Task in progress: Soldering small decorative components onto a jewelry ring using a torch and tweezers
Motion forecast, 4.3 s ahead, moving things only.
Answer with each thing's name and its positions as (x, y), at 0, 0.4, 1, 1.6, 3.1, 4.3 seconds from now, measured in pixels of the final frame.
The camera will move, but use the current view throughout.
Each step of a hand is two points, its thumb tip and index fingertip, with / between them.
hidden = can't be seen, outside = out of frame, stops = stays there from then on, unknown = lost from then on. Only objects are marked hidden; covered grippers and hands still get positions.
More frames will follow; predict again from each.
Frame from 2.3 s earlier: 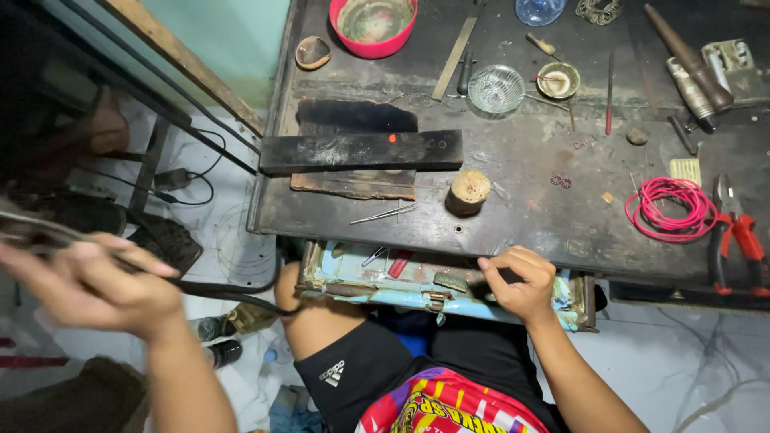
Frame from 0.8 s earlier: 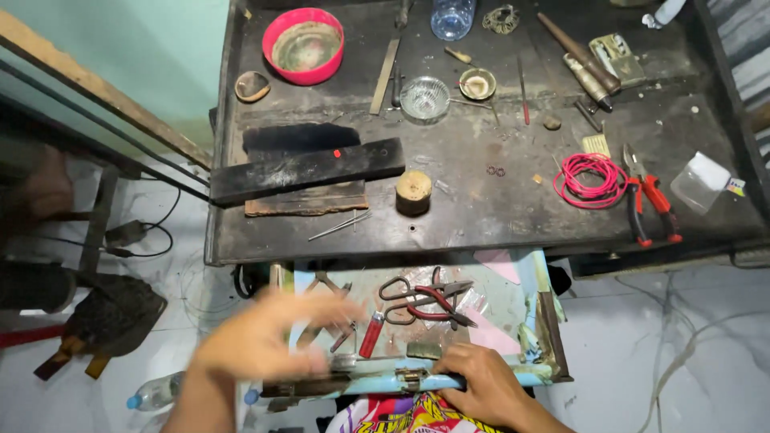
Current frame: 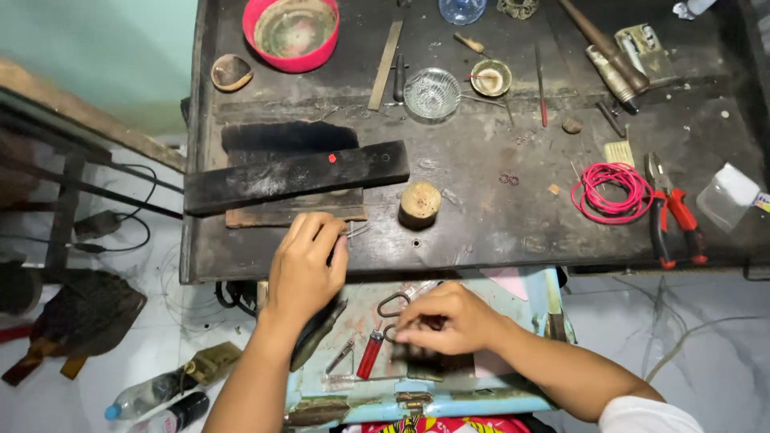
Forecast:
thin metal tweezers: (350, 233) (336, 211) (316, 180) (316, 176) (412, 102) (299, 229)
tiny reddish metal piece: (332, 158) (332, 158) (332, 158) (333, 156) (428, 102) hidden
left hand: (340, 236)/(343, 229) (345, 236)/(345, 232) (310, 192)/(309, 185) (310, 186)/(312, 180) (405, 108)/(401, 112) (366, 259)/(361, 238)
right hand: (396, 339)/(399, 332) (424, 292)/(432, 298) (437, 283)/(444, 294) (437, 284)/(441, 286) (464, 230)/(469, 240) (501, 184)/(496, 170)

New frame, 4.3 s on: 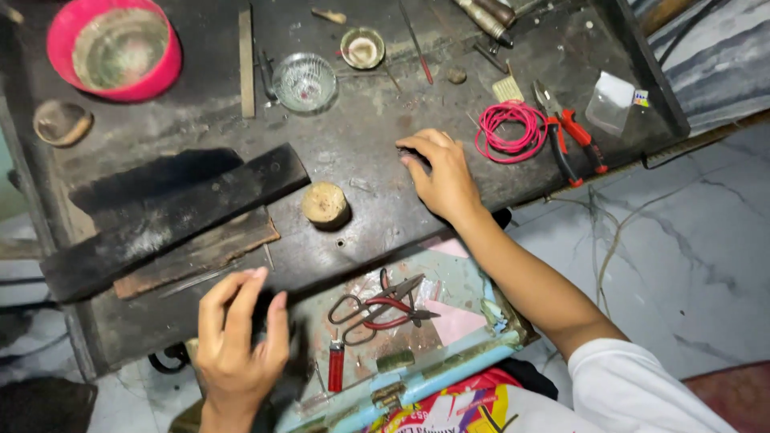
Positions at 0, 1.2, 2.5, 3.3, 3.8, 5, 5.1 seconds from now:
dark metal loop-handled shears: (375, 308) (368, 296) (356, 253) (361, 260) stops
small coiled copper wire ring: (402, 150) (387, 154) (371, 197) (381, 205) stops
left hand: (276, 292)/(260, 273) (324, 319)/(326, 301) (350, 292)/(349, 292) (350, 297)/(355, 289) (357, 301)/(358, 294) (355, 298)/(348, 303) (354, 298)/(348, 303)
right hand: (405, 159)/(395, 147) (386, 164)/(390, 136) (371, 209)/(371, 193) (387, 213)/(388, 201) stops

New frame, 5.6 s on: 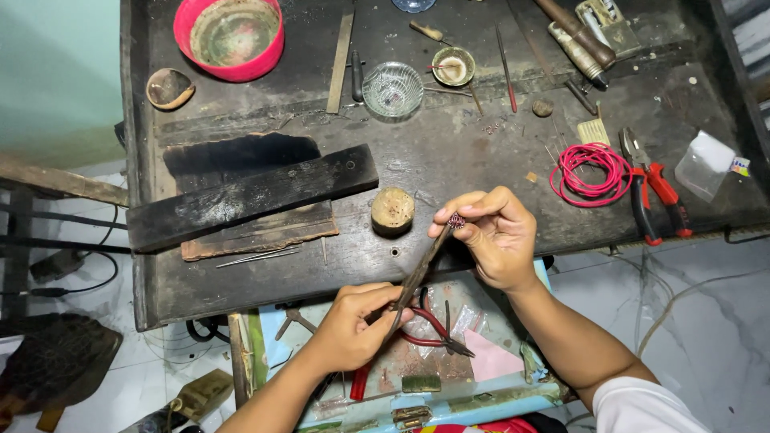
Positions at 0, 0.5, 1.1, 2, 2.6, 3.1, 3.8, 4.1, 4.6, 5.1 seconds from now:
left hand: (409, 308)/(412, 309) (413, 312)/(422, 307) (412, 314)/(406, 311) (405, 307)/(398, 310) (412, 309)/(417, 305) (410, 308)/(413, 298) (416, 311)/(419, 305) (414, 312)/(417, 308) (417, 315)/(433, 299) (415, 313)/(422, 301)
right hand: (460, 230)/(469, 219) (457, 228)/(464, 218) (467, 224)/(459, 206) (460, 224)/(453, 204) (465, 224)/(463, 208) (463, 221)/(461, 207) (464, 225)/(463, 208) (465, 228)/(463, 211) stops

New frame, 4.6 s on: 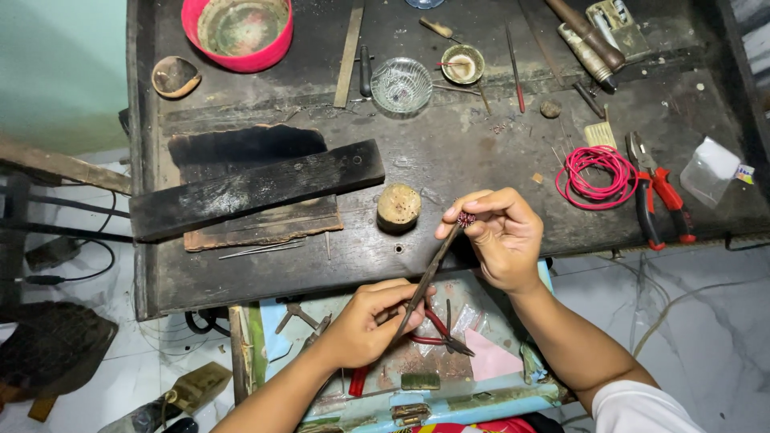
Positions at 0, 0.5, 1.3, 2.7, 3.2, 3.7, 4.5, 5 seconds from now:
left hand: (421, 313)/(437, 298) (419, 310)/(426, 299) (423, 314)/(436, 306) (415, 306)/(421, 303) (421, 317)/(428, 309) (416, 308)/(414, 310) (416, 308)/(425, 300) (420, 314)/(429, 302)

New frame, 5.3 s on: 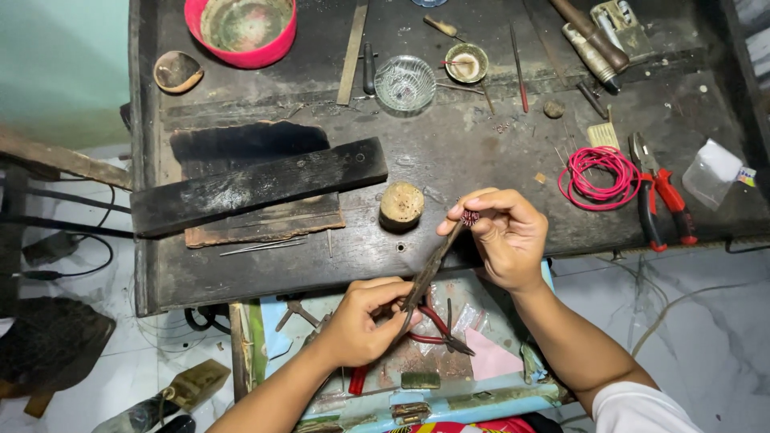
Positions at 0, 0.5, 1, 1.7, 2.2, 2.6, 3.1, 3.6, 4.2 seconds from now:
left hand: (418, 310)/(421, 305) (417, 308)/(427, 300) (421, 317)/(433, 301) (411, 304)/(417, 301) (415, 305)/(416, 304) (414, 307)/(416, 306) (415, 312)/(414, 308) (402, 303)/(414, 293) (404, 302)/(410, 300)
right hand: (477, 226)/(469, 209) (477, 227)/(471, 210) (484, 226)/(474, 210) (482, 224)/(464, 209) (481, 231)/(480, 215) (485, 229)/(483, 215) (487, 228)/(487, 213) (482, 227)/(476, 212) (480, 228)/(475, 213)

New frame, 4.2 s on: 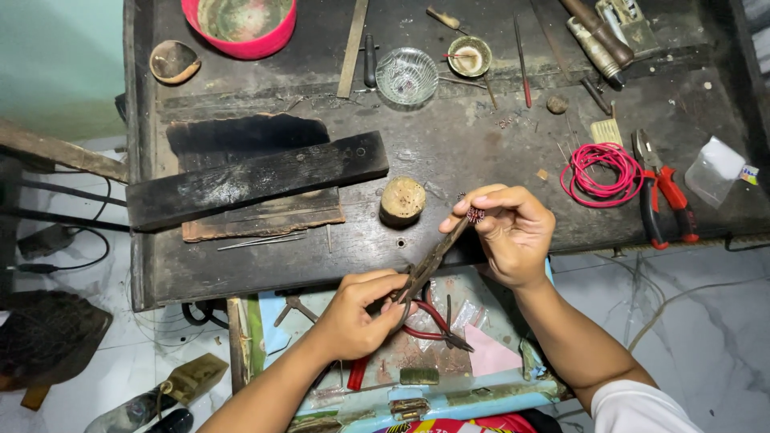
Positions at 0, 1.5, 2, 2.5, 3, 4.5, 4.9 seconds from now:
left hand: (405, 298)/(411, 296) (403, 300)/(415, 290) (412, 300)/(416, 294) (419, 306)/(413, 306) (411, 302)/(414, 299) (416, 303)/(414, 303) (418, 308)/(413, 306)

